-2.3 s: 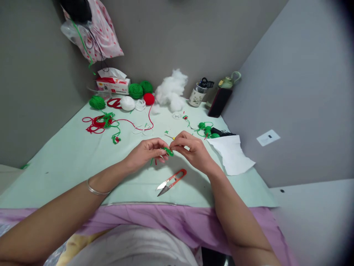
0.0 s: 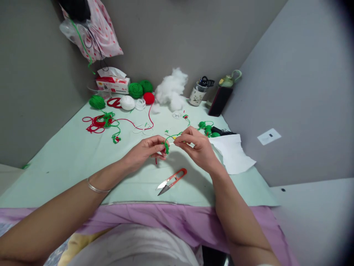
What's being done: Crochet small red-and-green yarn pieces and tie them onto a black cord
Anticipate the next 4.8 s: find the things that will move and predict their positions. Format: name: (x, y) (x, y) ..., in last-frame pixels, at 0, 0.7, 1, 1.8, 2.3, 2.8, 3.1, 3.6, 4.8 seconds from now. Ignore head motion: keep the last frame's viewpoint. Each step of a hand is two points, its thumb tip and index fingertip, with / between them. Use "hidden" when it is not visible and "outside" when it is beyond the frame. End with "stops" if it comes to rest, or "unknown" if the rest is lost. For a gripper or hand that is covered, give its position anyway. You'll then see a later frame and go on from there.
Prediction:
left hand: (167, 146)/(168, 148) (167, 146)/(167, 147) (167, 144)/(166, 146) (168, 150)/(165, 151) (168, 151)/(166, 152) (167, 145)/(168, 148) (167, 144)/(167, 149) (166, 147)/(167, 150) (163, 142)/(161, 141)
right hand: (178, 142)/(174, 144) (173, 145)/(171, 146) (172, 143)/(172, 145) (171, 146)/(166, 147) (220, 117)/(216, 124) (181, 138)/(179, 139) (178, 142)/(173, 143) (174, 145)/(170, 146) (171, 142)/(168, 140)

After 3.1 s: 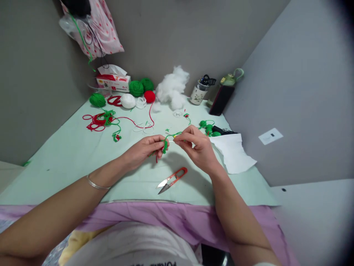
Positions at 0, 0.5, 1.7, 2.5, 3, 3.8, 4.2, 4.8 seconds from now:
small red-and-green crochet piece: (165, 146) (164, 148) (162, 144) (167, 141) (161, 142) (160, 139) (162, 141) (162, 142)
metal yarn needle: (172, 140) (170, 143) (169, 138) (174, 137) (177, 136) (170, 142) (169, 143) (167, 145)
left hand: (167, 143)/(167, 147) (167, 146)/(168, 149) (164, 140)/(161, 140) (167, 143)/(165, 138) (166, 143)/(166, 141) (165, 140)/(165, 139) (167, 142)/(166, 143) (167, 143)/(166, 143)
right hand: (178, 141)/(173, 142) (175, 144)/(171, 145) (172, 141)/(169, 139) (169, 140)/(171, 140) (178, 135)/(178, 137) (173, 144)/(171, 146) (170, 144)/(169, 147) (168, 143)/(170, 147)

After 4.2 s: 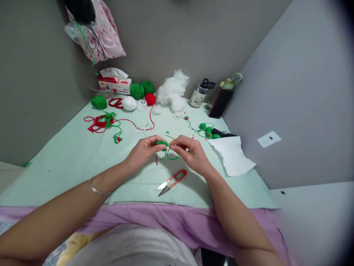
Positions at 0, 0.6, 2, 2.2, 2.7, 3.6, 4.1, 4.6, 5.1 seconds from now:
small red-and-green crochet piece: (163, 143) (163, 144) (168, 154) (168, 155) (169, 163) (162, 149) (155, 139) (157, 140) (159, 145)
orange thread snips: (173, 182) (173, 182) (173, 182) (173, 182) (173, 182) (173, 182) (168, 174) (178, 145) (171, 147)
metal yarn needle: (169, 146) (168, 147) (173, 150) (175, 148) (181, 143) hidden hidden hidden hidden
left hand: (167, 144)/(167, 145) (168, 145)/(167, 145) (173, 160)/(169, 163) (173, 159)/(168, 164) (175, 167)/(169, 169) (166, 143)/(169, 148) (161, 141)/(162, 137) (162, 143)/(164, 136) (163, 148)/(166, 142)
right hand: (171, 146)/(170, 149) (169, 145)/(170, 149) (174, 141)/(176, 143) (179, 134)/(177, 141) (178, 137)/(182, 140) (184, 135)/(184, 131) (170, 177)/(170, 178) (175, 138)/(168, 139) (165, 149)/(163, 152)

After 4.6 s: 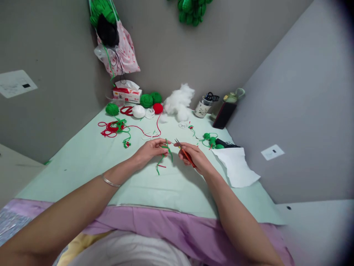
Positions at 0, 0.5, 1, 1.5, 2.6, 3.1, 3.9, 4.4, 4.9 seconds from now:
small red-and-green crochet piece: (165, 147) (166, 151) (167, 151) (165, 150) hidden (136, 138) stops
orange thread snips: (184, 153) (177, 154) (177, 153) (179, 163) (180, 179) stops
short green yarn strand: hidden (171, 159) (172, 159) (169, 155) (169, 155) (169, 155) (168, 153) (168, 152) (175, 141)
left hand: (169, 150)/(171, 144) (170, 155)/(173, 149) (170, 154)/(173, 149) (170, 151)/(170, 146) (149, 129)/(148, 127) (155, 134)/(155, 133) (162, 141)/(162, 139) (165, 142)/(163, 140) (172, 152)/(169, 154)
right hand: (181, 146)/(174, 146) (172, 156)/(169, 158) (173, 155)/(168, 156) (180, 158)/(174, 161) unknown

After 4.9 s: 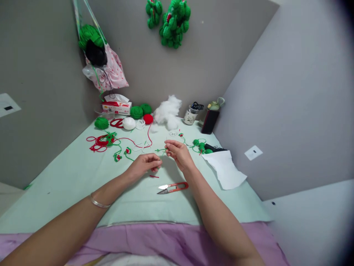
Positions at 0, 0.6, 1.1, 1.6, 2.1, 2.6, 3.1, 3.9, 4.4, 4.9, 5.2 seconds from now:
small red-and-green crochet piece: (181, 135) (182, 135) (172, 136) (156, 153) (160, 155) (159, 155) (161, 158) (157, 155) (158, 156) (158, 156) (159, 158)
left hand: (163, 162)/(161, 164) (163, 160)/(161, 162) (161, 157)/(161, 157) (158, 156)/(155, 152) (160, 159)/(156, 152) (158, 155)/(156, 154) (160, 159)/(160, 155) (159, 158)/(156, 155) (160, 159)/(157, 156) (161, 158)/(158, 157) (162, 160)/(160, 159)
right hand: (166, 144)/(165, 143) (184, 129)/(183, 130) (172, 137)/(172, 139) (163, 149)/(163, 153) (162, 151)/(162, 155) (158, 155)/(159, 156) (159, 156)/(159, 162) (163, 153)/(161, 152) (160, 156)/(160, 158) (170, 151)/(167, 148) (165, 153)/(163, 151)

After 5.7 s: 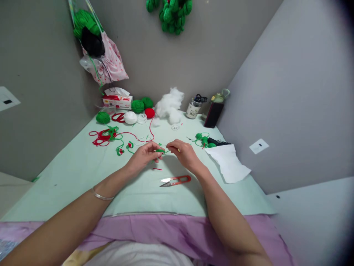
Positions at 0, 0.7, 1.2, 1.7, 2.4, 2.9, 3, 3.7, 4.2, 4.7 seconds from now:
right hand: (170, 148)/(165, 150) (171, 147)/(166, 147) (169, 149)/(165, 150) (171, 148)/(166, 150) (168, 150)/(164, 151) (167, 151)/(164, 153) (166, 151)/(163, 153) (162, 152)/(159, 148) stops

